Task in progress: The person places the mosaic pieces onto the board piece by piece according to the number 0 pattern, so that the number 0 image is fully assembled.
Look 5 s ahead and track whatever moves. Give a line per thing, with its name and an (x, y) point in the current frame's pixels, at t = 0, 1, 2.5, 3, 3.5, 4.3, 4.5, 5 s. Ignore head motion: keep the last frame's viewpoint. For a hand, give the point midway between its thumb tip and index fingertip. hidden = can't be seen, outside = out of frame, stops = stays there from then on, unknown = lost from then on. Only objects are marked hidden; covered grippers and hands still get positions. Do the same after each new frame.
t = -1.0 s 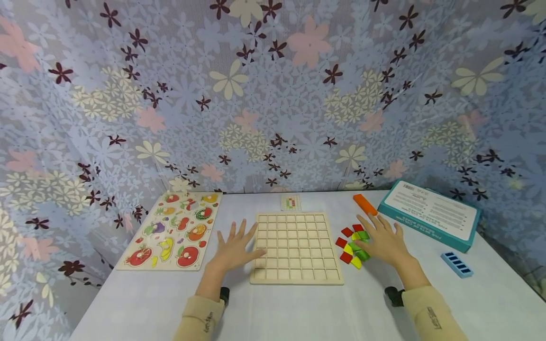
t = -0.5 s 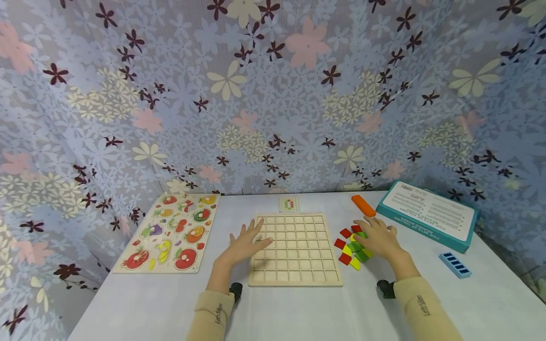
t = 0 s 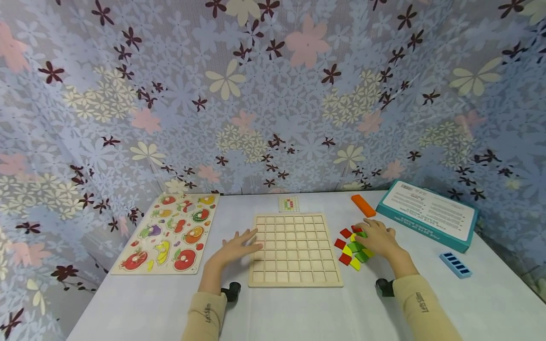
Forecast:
yellow trapezoid mosaic piece: (353, 238) (354, 236) (347, 227) (333, 223) (320, 222) (301, 221) (297, 222) (288, 224)
left hand: (267, 235) (264, 243) (263, 248) (263, 248) unknown
right hand: (359, 232) (357, 235) (350, 226) (337, 223) (322, 221) (305, 220) (301, 220) (292, 221)

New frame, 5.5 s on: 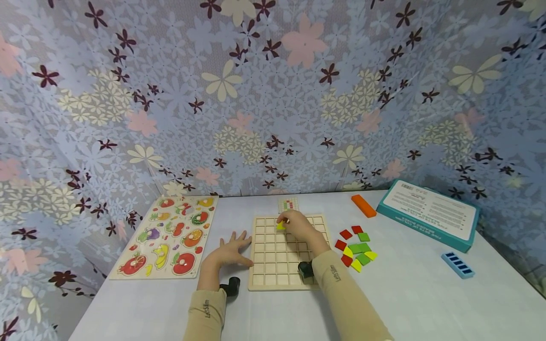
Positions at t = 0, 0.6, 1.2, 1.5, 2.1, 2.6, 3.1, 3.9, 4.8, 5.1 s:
right hand: (286, 223) (287, 226) (286, 227) (287, 228) (288, 228) (297, 227) (309, 227) (327, 227) (341, 235) (342, 241)

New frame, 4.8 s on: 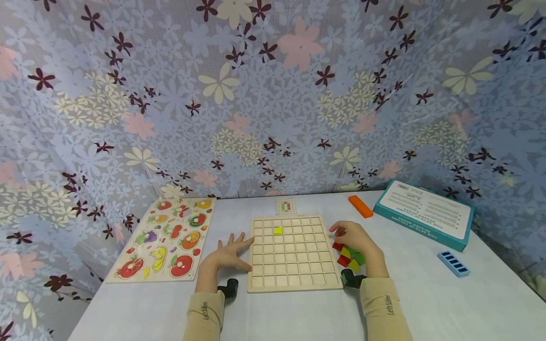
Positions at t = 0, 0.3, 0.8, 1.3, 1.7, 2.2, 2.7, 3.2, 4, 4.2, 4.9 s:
yellow trapezoid mosaic piece: (346, 253) (346, 253) (346, 253) (346, 253) (346, 250) (348, 244) (343, 233) (339, 230) (326, 228) (320, 228) (308, 228)
right hand: (338, 235) (340, 241) (342, 243) (347, 247) (349, 247) (349, 243) (345, 230) (343, 230) (331, 225) (326, 224) (315, 225)

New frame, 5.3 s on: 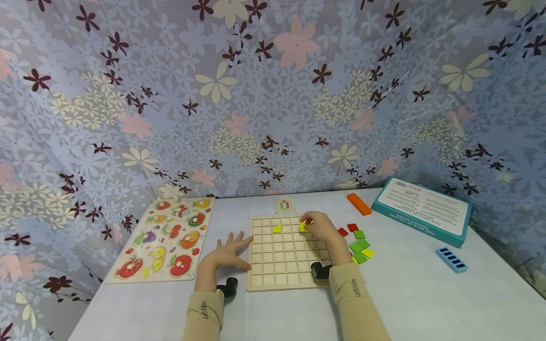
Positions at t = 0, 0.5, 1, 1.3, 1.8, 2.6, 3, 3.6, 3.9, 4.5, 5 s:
right hand: (309, 223) (305, 223) (304, 222) (303, 223) (304, 224) (305, 225) (308, 225) (317, 226) (322, 227) (331, 226) (341, 228)

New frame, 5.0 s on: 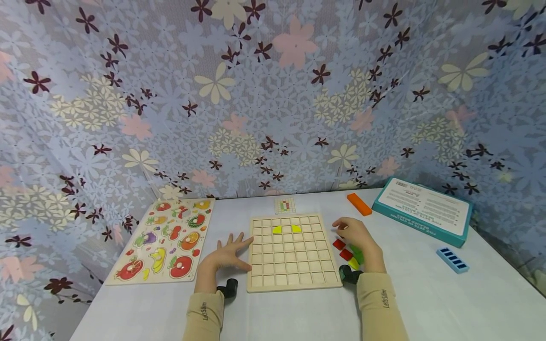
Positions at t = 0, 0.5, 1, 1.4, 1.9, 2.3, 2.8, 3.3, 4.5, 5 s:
red square mosaic piece: (341, 233) (341, 233) (341, 233) (343, 233) (343, 231) (343, 229) (339, 227) (331, 229) (314, 228) (304, 228)
right hand: (341, 229) (348, 232) (347, 233) (346, 234) (345, 234) (345, 229) (343, 223) (336, 223) (320, 223) (311, 225)

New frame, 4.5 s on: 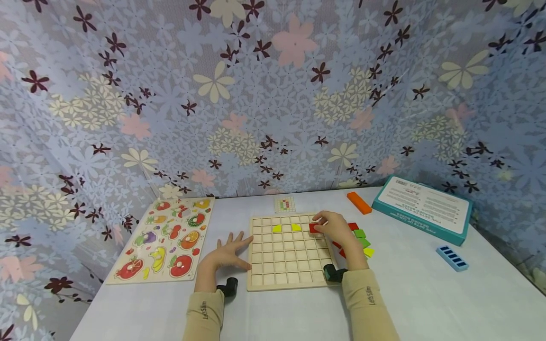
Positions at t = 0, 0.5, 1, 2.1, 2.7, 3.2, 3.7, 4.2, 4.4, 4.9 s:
red square mosaic piece: (314, 227) (304, 227) (298, 228) (287, 227) stops
right hand: (320, 222) (311, 224) (304, 224) (295, 223) (295, 222) (299, 223) (299, 221) (307, 223) (311, 224) (321, 226)

